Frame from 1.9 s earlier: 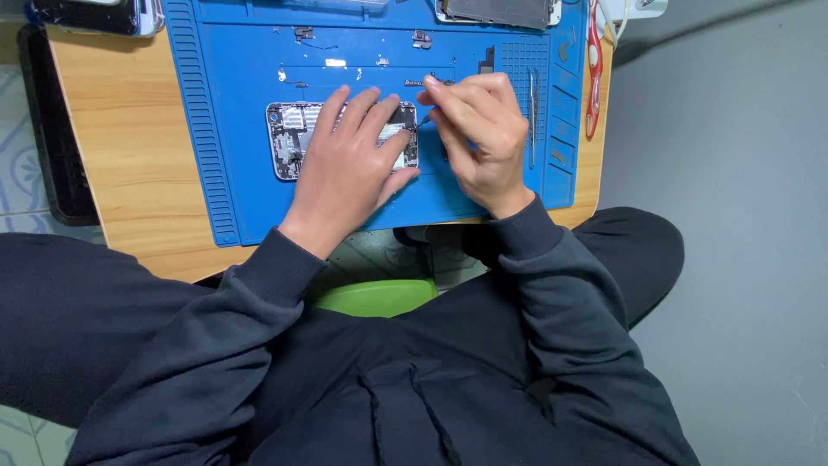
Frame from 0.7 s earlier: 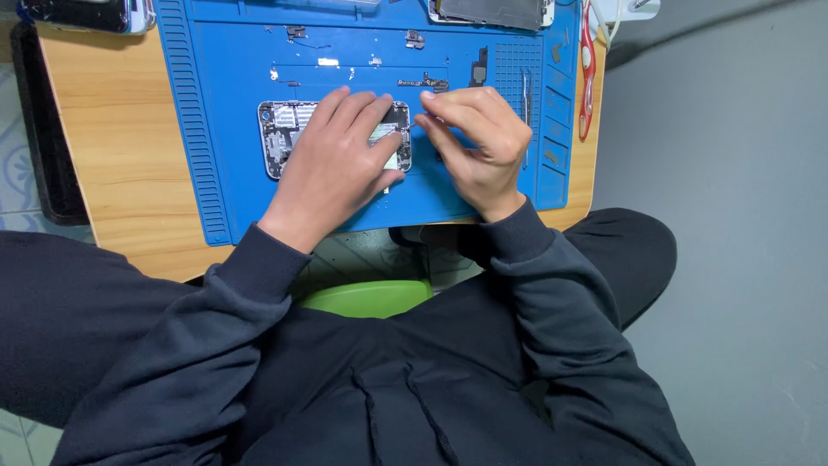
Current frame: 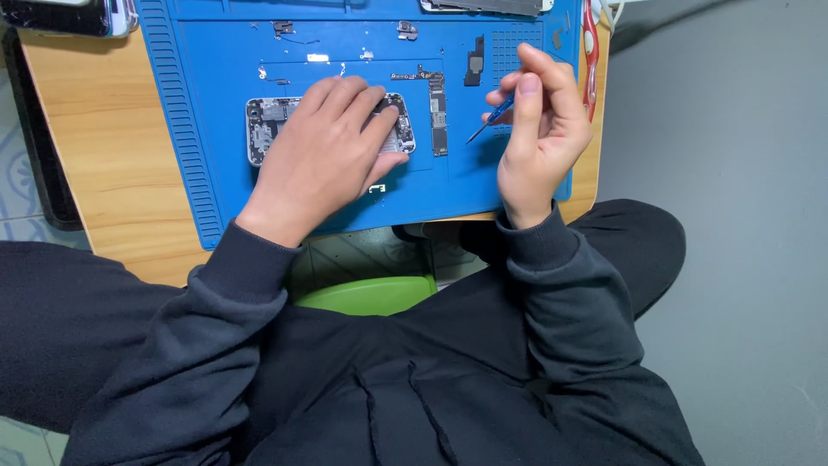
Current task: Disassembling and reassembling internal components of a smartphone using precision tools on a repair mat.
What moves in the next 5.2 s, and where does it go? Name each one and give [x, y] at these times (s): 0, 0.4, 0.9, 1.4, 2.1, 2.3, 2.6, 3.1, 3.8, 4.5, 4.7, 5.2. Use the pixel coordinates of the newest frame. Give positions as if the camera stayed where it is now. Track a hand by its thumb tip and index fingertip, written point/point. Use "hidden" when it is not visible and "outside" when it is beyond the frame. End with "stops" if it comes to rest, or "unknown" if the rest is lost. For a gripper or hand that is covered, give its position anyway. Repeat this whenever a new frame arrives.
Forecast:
blue precision screwdriver: [495, 114] [492, 111] [491, 113] [489, 112] [429, 130] [428, 129] [427, 129] [437, 121] outside outside outside outside
left hand: [403, 147]/[382, 106] [404, 149]/[398, 91] [399, 162]/[393, 116] [389, 166]/[384, 124] [391, 165]/[389, 128] [391, 166]/[388, 128] [391, 163]/[387, 123] [394, 161]/[394, 131] [345, 121]/[333, 68] outside outside outside
right hand: [525, 81]/[522, 49] [502, 86]/[527, 49] [500, 87]/[520, 54] [496, 91]/[526, 54] [426, 129]/[432, 110] [423, 130]/[430, 110] [424, 129]/[429, 110] [432, 116]/[431, 95] outside outside outside [442, 88]/[438, 69]

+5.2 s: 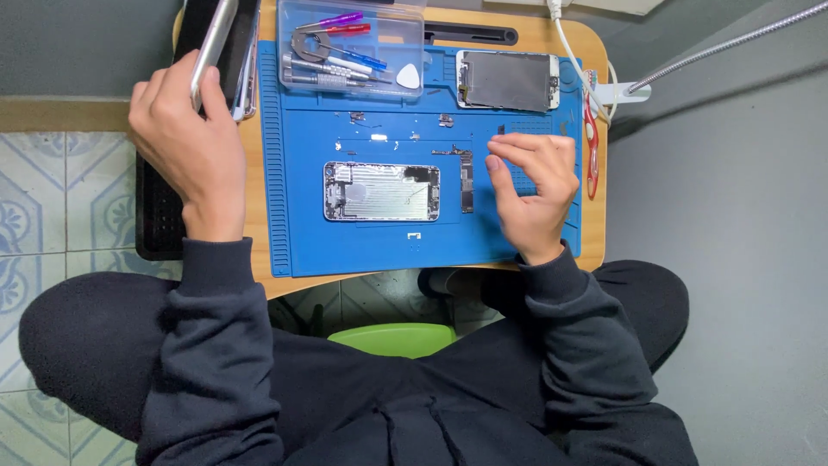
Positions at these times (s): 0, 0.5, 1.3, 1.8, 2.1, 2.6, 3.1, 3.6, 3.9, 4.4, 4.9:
white smartphone: [215, 45] [416, 232] [452, 239] [392, 205] [357, 219] [371, 216] [376, 212] [377, 216] [377, 219] [379, 218] [379, 226]
white triangular pry pick: [409, 78] [409, 78] [409, 78] [409, 78] [413, 86] [418, 52] [409, 207] [406, 212] [406, 215] [411, 215] [401, 222]
left hand: [205, 74]/[201, 56] [424, 223]/[425, 197] [462, 268]/[444, 228] [411, 232]/[375, 193] [376, 229]/[350, 197] [388, 232]/[378, 196] [388, 234]/[390, 194] [387, 234]/[395, 198] [390, 235]/[394, 201] [392, 236]/[393, 202] [388, 255]/[383, 212]
right hand: [489, 160]/[488, 147] [419, 238]/[426, 209] [429, 285]/[437, 232] [455, 184]/[443, 168] [416, 82]/[423, 66] [410, 57]/[414, 53] [418, 224]/[422, 196] [415, 219]/[416, 201] [416, 225]/[418, 203] [416, 222]/[413, 212] [406, 230]/[405, 223]

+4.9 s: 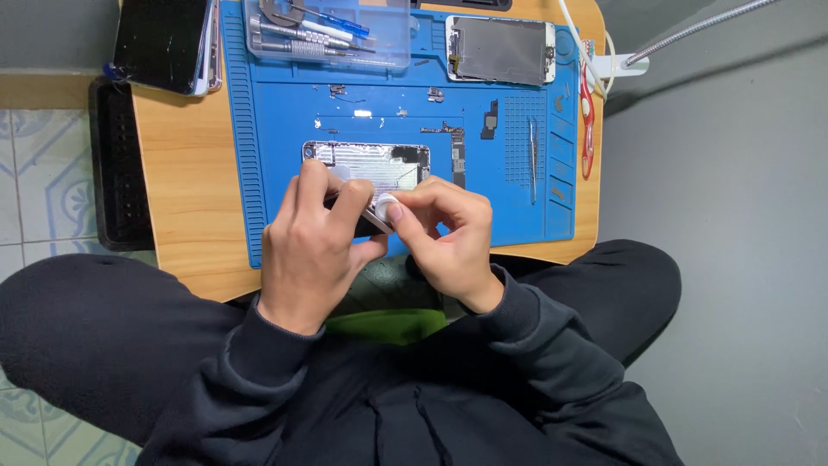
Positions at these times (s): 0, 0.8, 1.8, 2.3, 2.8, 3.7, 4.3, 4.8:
white smartphone: [361, 210] [363, 218] [364, 221] [381, 226] [381, 230] [382, 220] [242, 150] [240, 152]
white triangular pry pick: [386, 206] [401, 223] [400, 238] [406, 214] [396, 214] [427, 197] [463, 167] [416, 107]
left hand: [373, 239]/[366, 194] [372, 241]/[362, 199] [380, 242]/[343, 196] [385, 256]/[368, 203] [381, 253]/[369, 204] [393, 251]/[384, 192] [259, 183]/[237, 122] [266, 178]/[236, 111]
right hand: [392, 213]/[390, 206] [404, 228]/[417, 231] [400, 248]/[414, 249] [409, 222]/[420, 223] [399, 223]/[409, 222] [430, 195]/[435, 203] [469, 163]/[472, 173] [415, 108]/[421, 105]

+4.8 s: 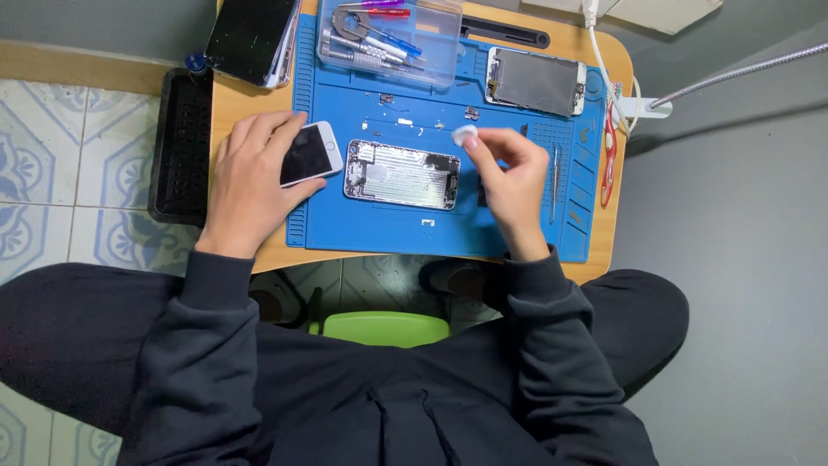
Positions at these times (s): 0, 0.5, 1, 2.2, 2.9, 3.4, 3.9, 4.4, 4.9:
blue precision screwdriver: [396, 41] [396, 41] [396, 41] [454, 151] [428, 218] [370, 231] hidden hidden hidden
white smartphone: [300, 155] [289, 167] [294, 166] [317, 209] [324, 206] [326, 206] [321, 208] [309, 200] [319, 203]
white triangular pry pick: [464, 135] [435, 49] stops
left hand: [318, 181]/[304, 119] [281, 200]/[277, 147] [298, 195]/[303, 140] [300, 242]/[326, 200] [327, 239]/[338, 187] [313, 216]/[329, 169] [281, 201]/[286, 171] [296, 175]/[298, 156] [315, 172]/[321, 158]
right hand: [463, 136]/[468, 133] [448, 49]/[454, 50] [441, 71]/[442, 71] [458, 160]/[461, 147] [424, 196]/[417, 186] [370, 239]/[356, 219] [376, 233]/[361, 227] [341, 248]/[341, 245] [328, 257]/[321, 254]

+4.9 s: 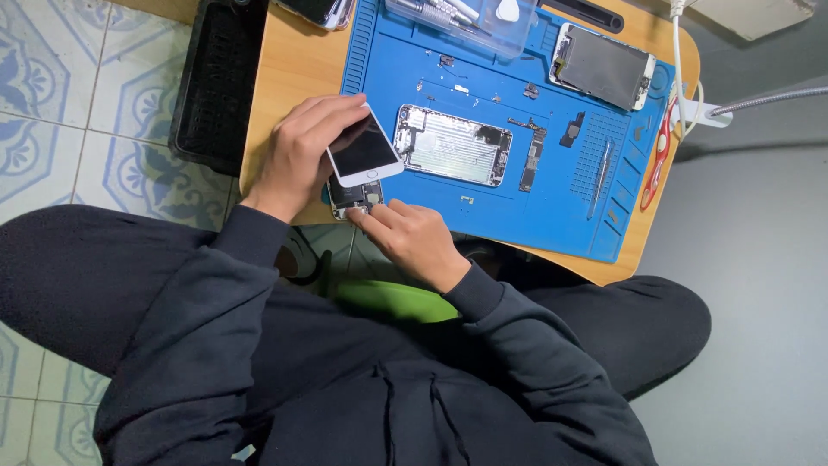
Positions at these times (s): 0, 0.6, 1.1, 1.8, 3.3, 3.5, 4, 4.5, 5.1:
blue precision screwdriver: hidden [412, 152] [404, 151] [393, 155] hidden hidden [380, 156] hidden hidden
left hand: [361, 124]/[370, 110] [359, 121]/[367, 108] [359, 121]/[362, 104] [355, 117]/[344, 92] [344, 125]/[329, 107] [366, 139]/[334, 105] [349, 134]/[339, 105] [370, 140]/[339, 101] [367, 140]/[339, 102]
right hand: [361, 217]/[353, 212] [411, 148]/[399, 138] [398, 156]/[396, 141] [389, 162]/[385, 151] [389, 162]/[381, 142] [379, 162]/[375, 151] [390, 166]/[384, 142] [382, 168]/[376, 152] [387, 162]/[381, 145]

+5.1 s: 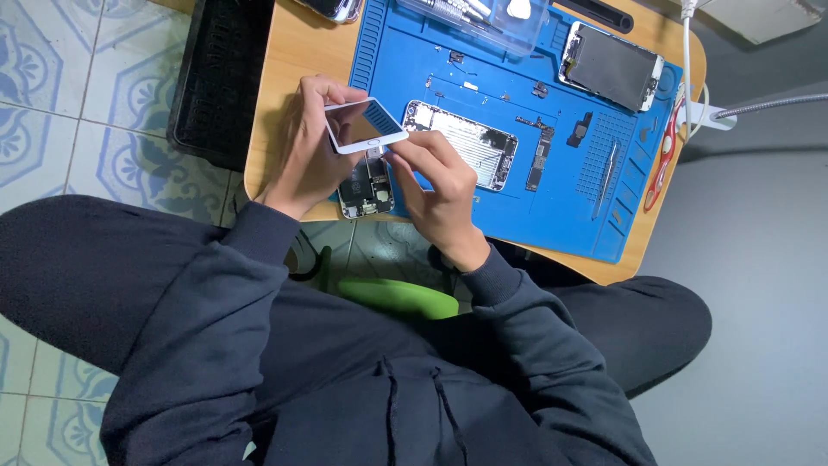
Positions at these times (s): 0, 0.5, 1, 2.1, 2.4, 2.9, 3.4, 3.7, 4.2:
left hand: [370, 136]/[344, 97] [349, 127]/[341, 98] stops

